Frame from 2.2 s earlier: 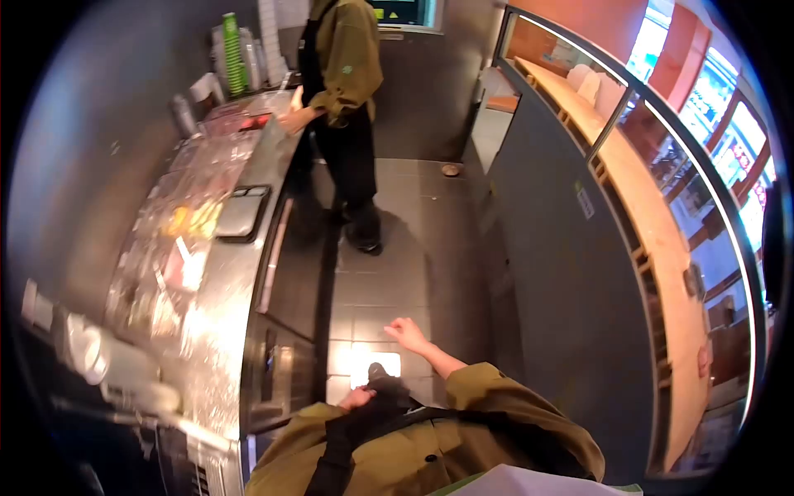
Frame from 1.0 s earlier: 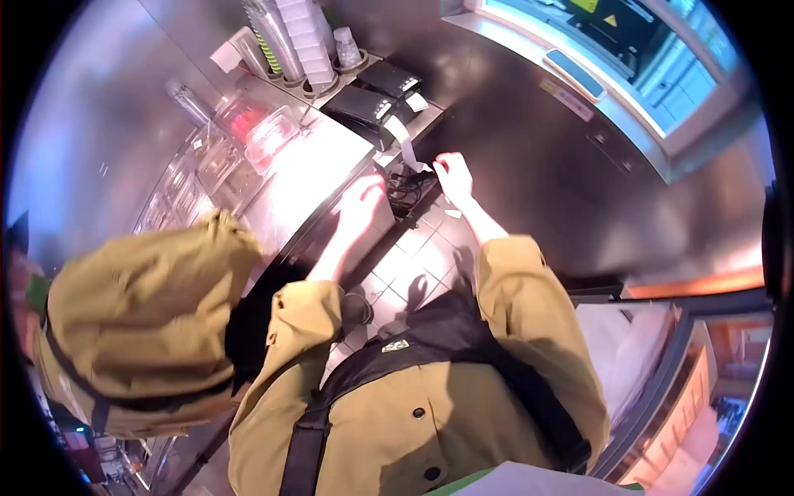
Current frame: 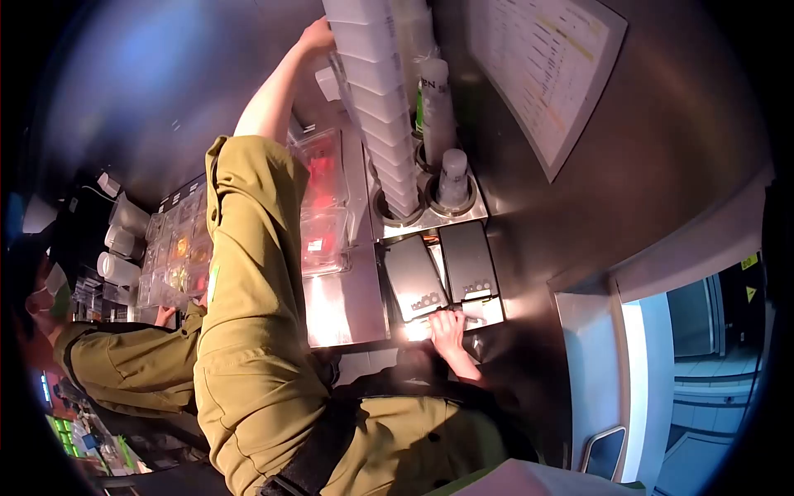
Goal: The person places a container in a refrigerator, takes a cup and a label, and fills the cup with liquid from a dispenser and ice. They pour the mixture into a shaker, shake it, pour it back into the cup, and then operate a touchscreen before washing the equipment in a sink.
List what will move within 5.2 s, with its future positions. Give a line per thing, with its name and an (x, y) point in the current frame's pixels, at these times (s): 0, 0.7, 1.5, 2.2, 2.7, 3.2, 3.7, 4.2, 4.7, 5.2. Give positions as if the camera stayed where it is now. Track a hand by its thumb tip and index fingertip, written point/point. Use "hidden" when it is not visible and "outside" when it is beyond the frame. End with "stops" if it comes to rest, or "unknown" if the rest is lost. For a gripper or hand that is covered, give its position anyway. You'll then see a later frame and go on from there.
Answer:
clear plastic cup with white logo: hidden (245, 30) (189, 351) outside (116, 442) (96, 413) (89, 366) (86, 350) (89, 319) (88, 317)
white and green order label: (424, 329) (435, 322) (359, 323) (172, 491) (129, 435) (108, 412) (96, 366) (93, 351) (91, 335) (90, 320)
clear domed shaker lid: hidden hidden hidden hidden hidden hidden (71, 340) (80, 323) (70, 321) (72, 316)
left hand: (351, 33)/(345, 22) (200, 42)/(204, 57) (178, 385)/(195, 366) outside (124, 455)/(123, 448) (97, 415)/(97, 413) (87, 367)/(89, 367) (86, 350)/(86, 355) (92, 321)/(89, 318) (92, 320)/(88, 319)
right hand: (433, 322)/(432, 318) (429, 323)/(431, 322) (328, 348)/(334, 339) outside/(144, 493) (114, 440)/(115, 434) (98, 414)/(93, 404) (93, 351)/(95, 348) (88, 323)/(88, 317) (86, 321)/(85, 317) (83, 315)/(83, 309)

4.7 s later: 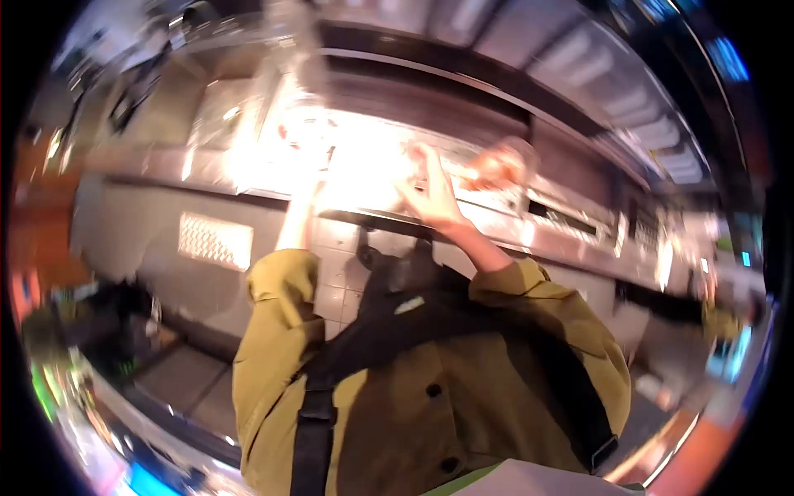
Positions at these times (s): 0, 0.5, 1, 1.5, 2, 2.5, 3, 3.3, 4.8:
clear plastic cup with white logo: (306, 139) (368, 135) (369, 88) (351, 99) stops
white and green order label: (371, 238) (368, 154) (367, 84) (352, 96) stops
clear shaker body: (499, 166) (497, 167) (499, 167) (506, 159) (497, 166) (456, 167) (279, 169) (286, 129) (315, 130)
clear domed shaker lid: (416, 161) (544, 151) (559, 153) (567, 166) (574, 180) (580, 215) (458, 277) (422, 216) (430, 227)
small clear shaker cap: (451, 131) (536, 148) (533, 150) (535, 152) (537, 155) (523, 200) hidden hidden hidden
left hand: (334, 152)/(291, 133) (396, 158)/(343, 141) (385, 107)/(350, 77) (537, 184)/(515, 119) (483, 157)/(446, 141) (433, 149)/(455, 143) (194, 175)/(218, 130) (223, 156)/(236, 124) (273, 159)/(270, 136)
right hand: (413, 169)/(418, 142) (526, 163)/(540, 134) (526, 164)/(540, 127) (520, 162)/(537, 142) (542, 141)/(540, 103) (531, 224)/(519, 155) (451, 290)/(416, 180) (425, 266)/(393, 153) (442, 232)/(418, 159)

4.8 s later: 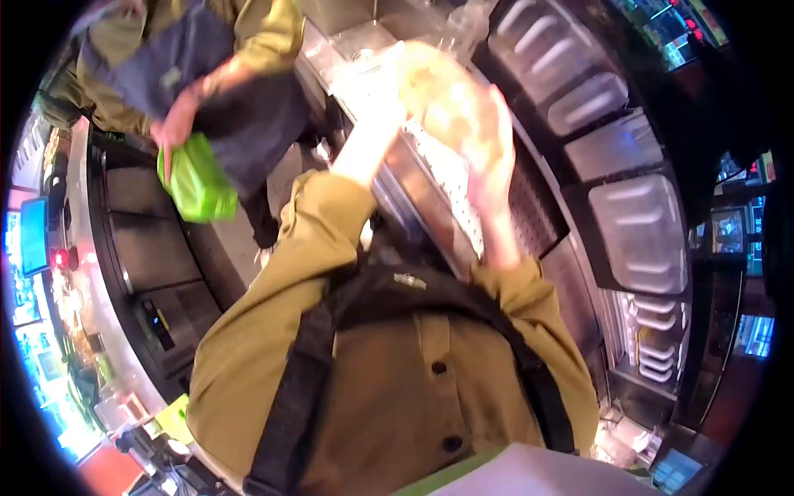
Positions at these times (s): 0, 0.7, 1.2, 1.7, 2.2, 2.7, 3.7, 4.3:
clear plastic cup with white logo: (460, 103) (460, 103) (460, 103) (460, 103) (460, 103) (460, 103) (478, 100) (476, 102)
clear shaker body: (428, 87) (432, 94) (428, 96) (392, 64) (392, 75) (397, 71) (409, 60) (421, 47)
clear domed shaker lid: (474, 128) (459, 138) (442, 144) (416, 60) (395, 60) (414, 63) (443, 74) (450, 66)
small clear shaker cap: hidden hidden hidden (420, 51) (398, 45) (427, 150) hidden hidden
left hand: (398, 65)/(405, 57) (399, 60)/(402, 52) (407, 69)/(406, 61) (392, 77)/(394, 71) (381, 95)/(389, 82) (390, 93)/(394, 55) (419, 70)/(455, 57) (423, 65)/(466, 57)
right hand: (466, 171)/(484, 130) (471, 77)/(466, 55) (438, 123)/(456, 61) (411, 37)/(411, 42) (376, 44)/(406, 43) (425, 145)/(444, 146) (504, 100)/(508, 96) (514, 99)/(507, 104)

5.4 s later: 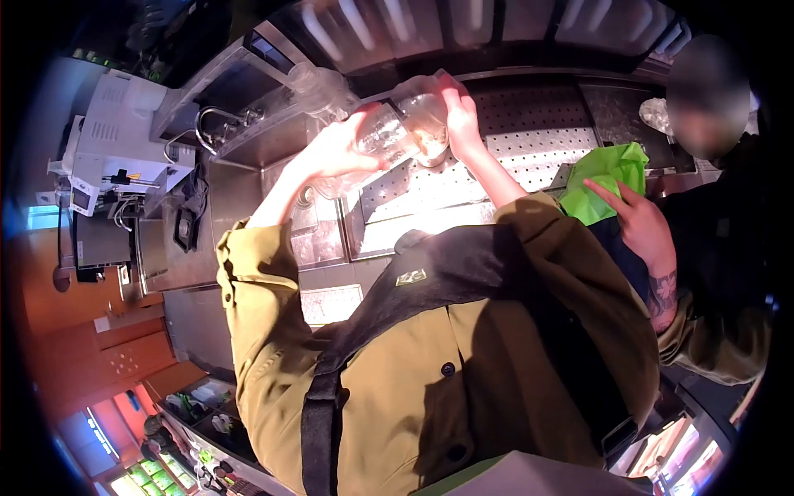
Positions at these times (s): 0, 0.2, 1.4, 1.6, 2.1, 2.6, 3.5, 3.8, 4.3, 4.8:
clear plastic cup with white logo: (423, 118) (419, 124) (286, 325) (249, 401) (274, 490) stops
clear shaker body: (347, 164) (371, 171) (332, 471) outside outside outside outside outside stops
clear domed shaker lid: (390, 135) (392, 121) (321, 477) outside outside outside outside outside stops
left hand: (383, 167)/(374, 107) (395, 180)/(360, 104) (340, 467)/(320, 483) (361, 492)/outside outside outside outside outside outside outside
right hand: (437, 85)/(431, 79) (400, 108)/(397, 89) (281, 378)/(234, 353) (253, 442)/(219, 431) outside outside outside outside outside outside

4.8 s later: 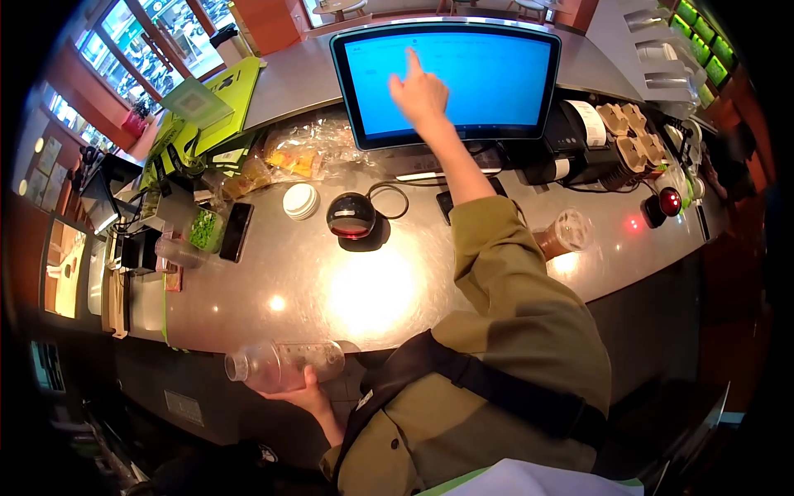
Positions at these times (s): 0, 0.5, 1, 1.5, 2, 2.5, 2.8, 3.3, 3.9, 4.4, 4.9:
clear shaker body: (310, 363) (332, 370) (324, 473) outside outside outside outside outside outside outside outside
clear domed shaker lid: (253, 365) (279, 368) (306, 467) outside outside outside outside outside outside outside outside
left hand: (309, 367)/(250, 375) (336, 376)/(269, 379) (351, 471)/(302, 480) outside outside outside outside outside outside outside outside
right hand: (394, 79)/(409, 52) (335, 339)/(325, 325) outside/(273, 482) outside outside outside outside outside outside outside outside

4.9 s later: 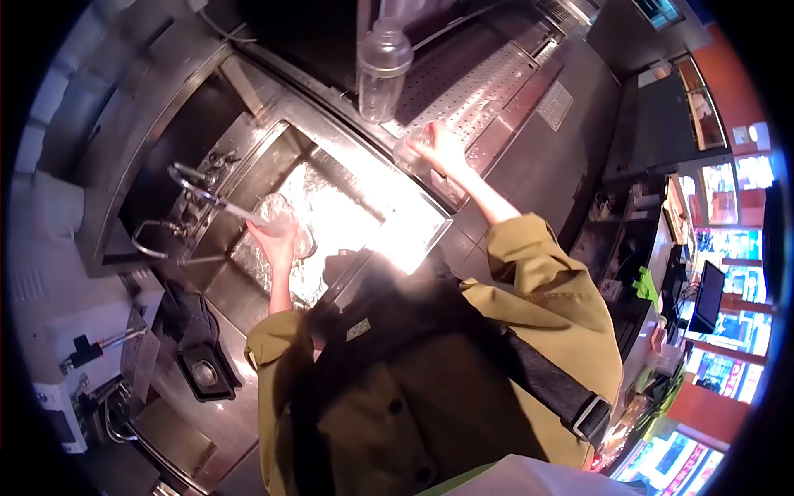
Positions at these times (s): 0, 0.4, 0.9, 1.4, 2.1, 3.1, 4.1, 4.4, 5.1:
clear shaker body: (284, 223) (280, 224) (264, 236) (246, 258) (282, 247) (456, 57) (428, 68) stops
clear domed shaker lid: (416, 151) (421, 90) (421, 90) (421, 90) (421, 90) (427, 104) hidden hidden hidden
small clear shaker cap: (481, 102) (477, 99) (346, 176) (302, 231) (280, 176) hidden hidden hidden hidden
black square blender lid: (206, 372) (206, 372) (206, 372) (206, 372) (206, 372) (206, 372) (210, 375) (79, 312) hidden
left hand: (295, 222)/(248, 218) (288, 219)/(238, 221) (274, 231)/(230, 248) (273, 261)/(226, 260) (264, 259)/(288, 237) (414, 94)/(438, 95) (234, 380)/(225, 382) (107, 355)/(79, 339) unknown
right hand: (406, 142)/(425, 127) (479, 86)/(493, 74) (339, 169)/(338, 169) (284, 224)/(284, 234) (272, 187)/(274, 163) (493, 39)/(488, 16) (360, 161)/(351, 154) (334, 175)/(323, 165) (387, 152)/(380, 144)

